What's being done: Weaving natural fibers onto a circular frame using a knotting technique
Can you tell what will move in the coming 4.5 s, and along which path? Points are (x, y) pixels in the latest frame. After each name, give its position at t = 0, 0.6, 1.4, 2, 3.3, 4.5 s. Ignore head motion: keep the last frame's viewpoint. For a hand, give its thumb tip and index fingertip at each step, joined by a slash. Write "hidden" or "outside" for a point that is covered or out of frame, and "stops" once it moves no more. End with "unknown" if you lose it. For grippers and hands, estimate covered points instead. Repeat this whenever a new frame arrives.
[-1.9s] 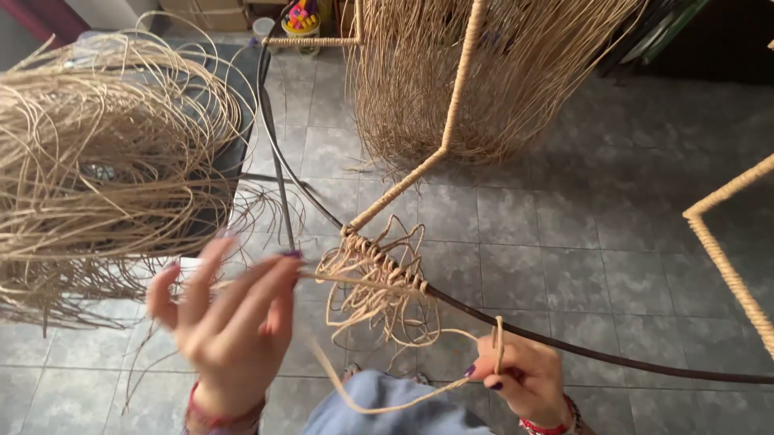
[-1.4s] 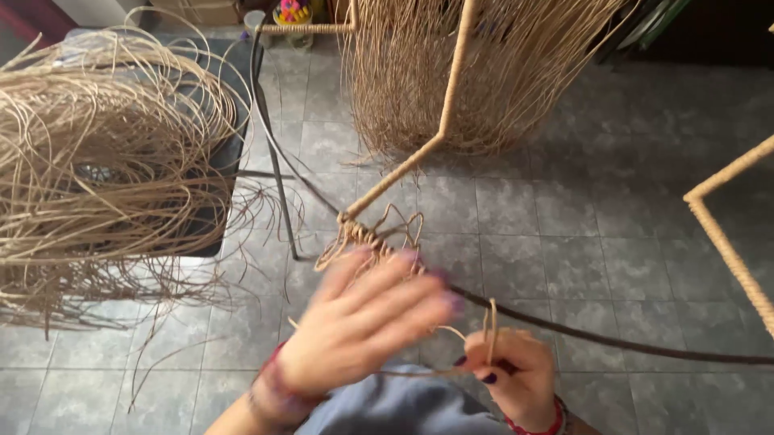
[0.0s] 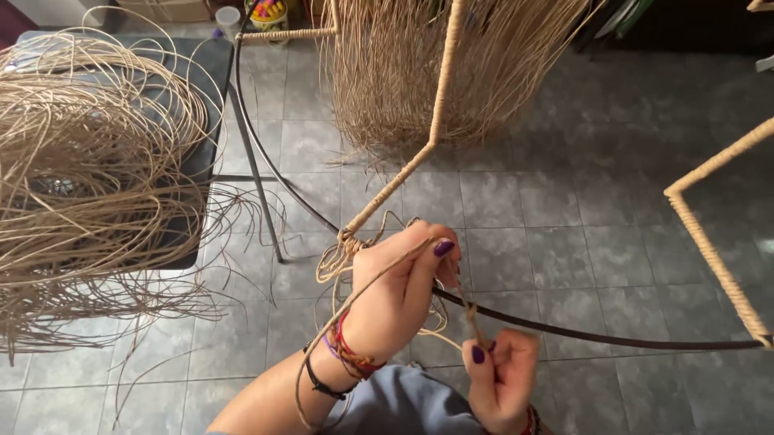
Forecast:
tan fiber strand: (464, 296) (460, 317) (430, 327) (395, 279) hidden hidden
circular metal frame with wrapped spokes: (441, 294) (441, 294) (379, 301) (406, 276) hidden outside
left hand: (438, 238)/(455, 259) (436, 367)/(452, 354) (407, 330)/(396, 357) (356, 329)/(404, 299) outside outside/(32, 147)
right hand: (478, 351)/(494, 353) (446, 359)/(437, 353) (463, 323)/(459, 317) (466, 311)/(465, 293) (67, 199)/(62, 189) (131, 202)/(128, 195)

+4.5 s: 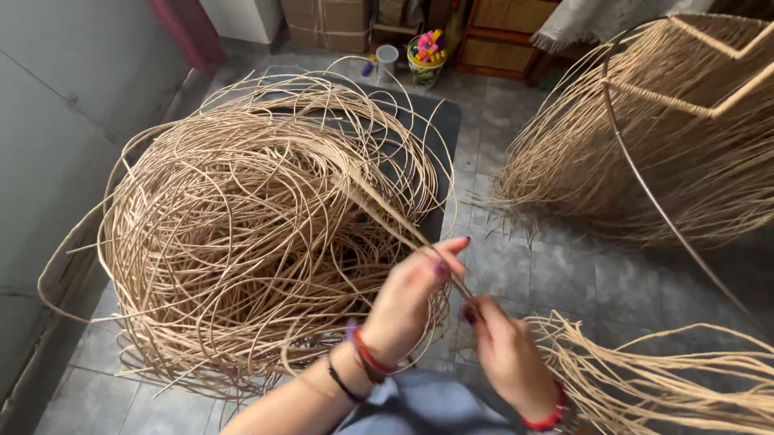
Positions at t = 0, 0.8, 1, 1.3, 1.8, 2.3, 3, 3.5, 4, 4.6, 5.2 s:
tan fiber strand: (450, 275) (447, 286) (424, 275) (454, 281) (460, 298) (424, 275) (431, 282) (470, 269) (482, 306) (520, 433) outside
left hand: (438, 261)/(459, 270) (434, 266)/(452, 277) (372, 233)/(393, 230) (407, 250)/(430, 256) (394, 238)/(418, 246) (441, 290)/(465, 308) (386, 246)/(406, 239) (436, 241)/(458, 247) (453, 253)/(468, 274) (525, 373)/(559, 389) outside
right hand: (474, 316)/(466, 304) (472, 321)/(460, 303) (501, 338)/(493, 332) (508, 335)/(500, 328) (519, 354)/(510, 353) (496, 348)/(486, 331) (481, 326)/(470, 319) (491, 306)/(482, 310) (511, 363)/(502, 368) outside outside

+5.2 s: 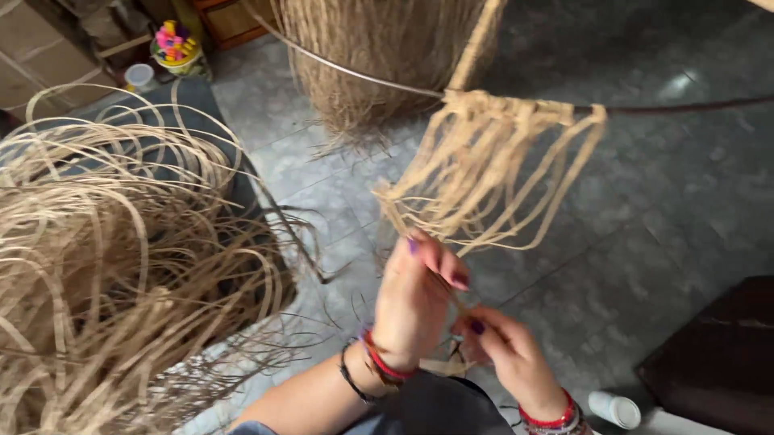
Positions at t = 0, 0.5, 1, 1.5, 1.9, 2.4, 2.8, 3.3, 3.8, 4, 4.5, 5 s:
tan fiber strand: (455, 302) (585, 311) (595, 272) (582, 281) (617, 280) (545, 254) (517, 230) (525, 205) (728, 144) (617, 95) (614, 177) (649, 160)
left hand: (418, 243)/(427, 268) (509, 309)/(479, 317) (469, 310)/(468, 308) (504, 323)/(508, 319) (606, 300)/(609, 289) (444, 278)/(442, 271) (387, 232)/(395, 230) (374, 212)/(389, 215) (559, 260)/(534, 234) (616, 191)/(610, 133) (631, 238)/(620, 258) (646, 147)/(639, 116)
right hand: (477, 324)/(459, 318) (661, 326)/(648, 329) (704, 267)/(688, 275) (660, 264)/(657, 273) (625, 276)/(635, 283) (649, 247)/(646, 255) (644, 241)/(629, 239) (661, 210)/(654, 216) outside/(752, 95) (648, 92)/(638, 97) (640, 202)/(608, 206) (654, 196)/(643, 185)

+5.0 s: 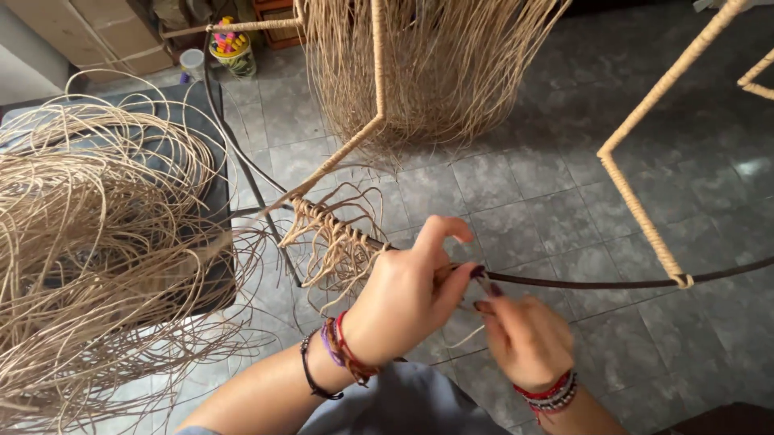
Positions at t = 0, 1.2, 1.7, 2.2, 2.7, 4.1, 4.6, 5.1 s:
tan fiber strand: (481, 280) (445, 268) (453, 261) (447, 268) (441, 273) (442, 235) (422, 276) (409, 269)
circular metal frame with wrapped spokes: (393, 250) (393, 250) (393, 250) (393, 250) (393, 250) (393, 250) (393, 250) (399, 235)
left hand: (469, 270)/(466, 241) (253, 213)/(231, 229) (400, 256)/(412, 246) (403, 265)/(431, 234) (393, 286)/(433, 265) (396, 166)/(419, 196) (404, 306)/(422, 308) (377, 290)/(383, 321)
right hand: (489, 314)/(486, 299) (450, 297)/(441, 302) (457, 298)/(445, 299) (451, 300)/(441, 297) (444, 301)/(433, 304) (471, 288)/(459, 264) (422, 314)/(426, 317) (439, 259)/(434, 238)

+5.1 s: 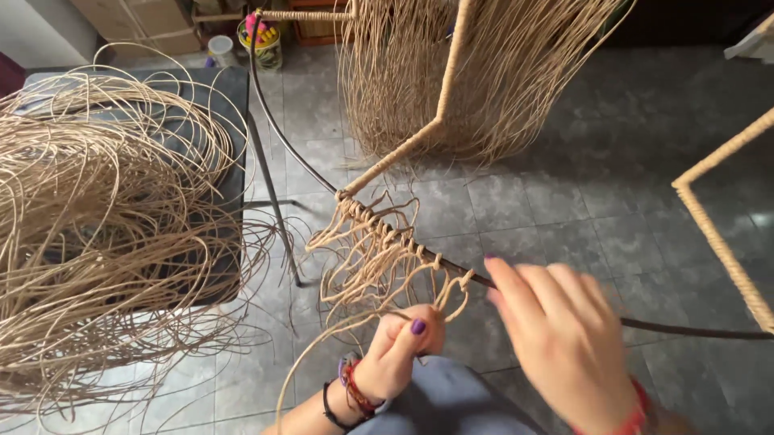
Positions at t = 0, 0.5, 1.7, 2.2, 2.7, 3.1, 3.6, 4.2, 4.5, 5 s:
tan fiber strand: (453, 302) (402, 267) hidden hidden hidden hidden hidden hidden hidden hidden
tan fiber strand: hidden hidden hidden hidden (51, 241) (58, 166) (100, 213) (108, 185) (116, 179) (160, 193)
circular metal frame with wrapped spokes: (450, 265) (443, 259) outside stops
left hand: (419, 323)/(417, 356) (373, 273)/(376, 300) (109, 401)/(118, 381) (42, 332)/(68, 307) outside outside/(48, 144) (48, 193)/(80, 165) (12, 197)/(12, 188) (88, 193)/(87, 207) (174, 221)/(187, 219)
right hand: (492, 297)/(492, 274) (491, 282)/(498, 280) (191, 380)/(164, 367) (60, 292)/(29, 279) (114, 236)/(142, 241) (121, 221)/(127, 202) (145, 222)/(146, 224) (195, 184)/(187, 187) (159, 183)/(143, 175) (68, 237)/(36, 233)

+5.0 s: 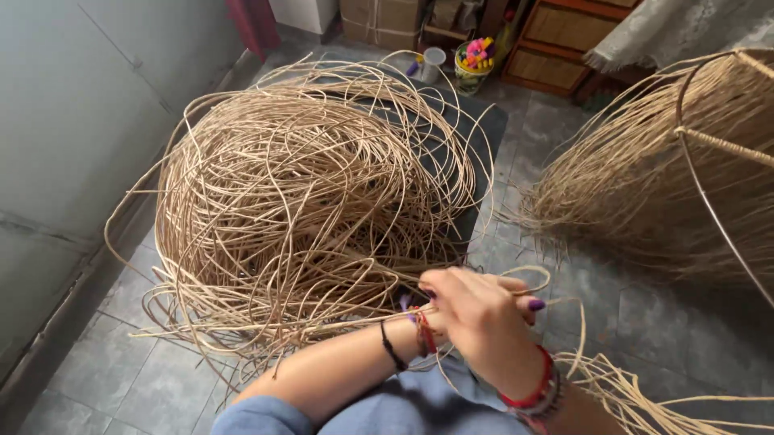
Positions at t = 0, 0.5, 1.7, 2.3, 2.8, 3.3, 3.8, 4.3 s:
tan fiber strand: (532, 284) (464, 255) (497, 286) (577, 407) outside outside outside outside
left hand: (497, 296)/(505, 298) (463, 279)/(477, 263) (451, 248)/(468, 271) (505, 348)/(510, 368) outside outside outside outside
right hand: (450, 297)/(428, 282) (473, 248)/(469, 248) (545, 312)/(530, 305) outside outside outside outside outside

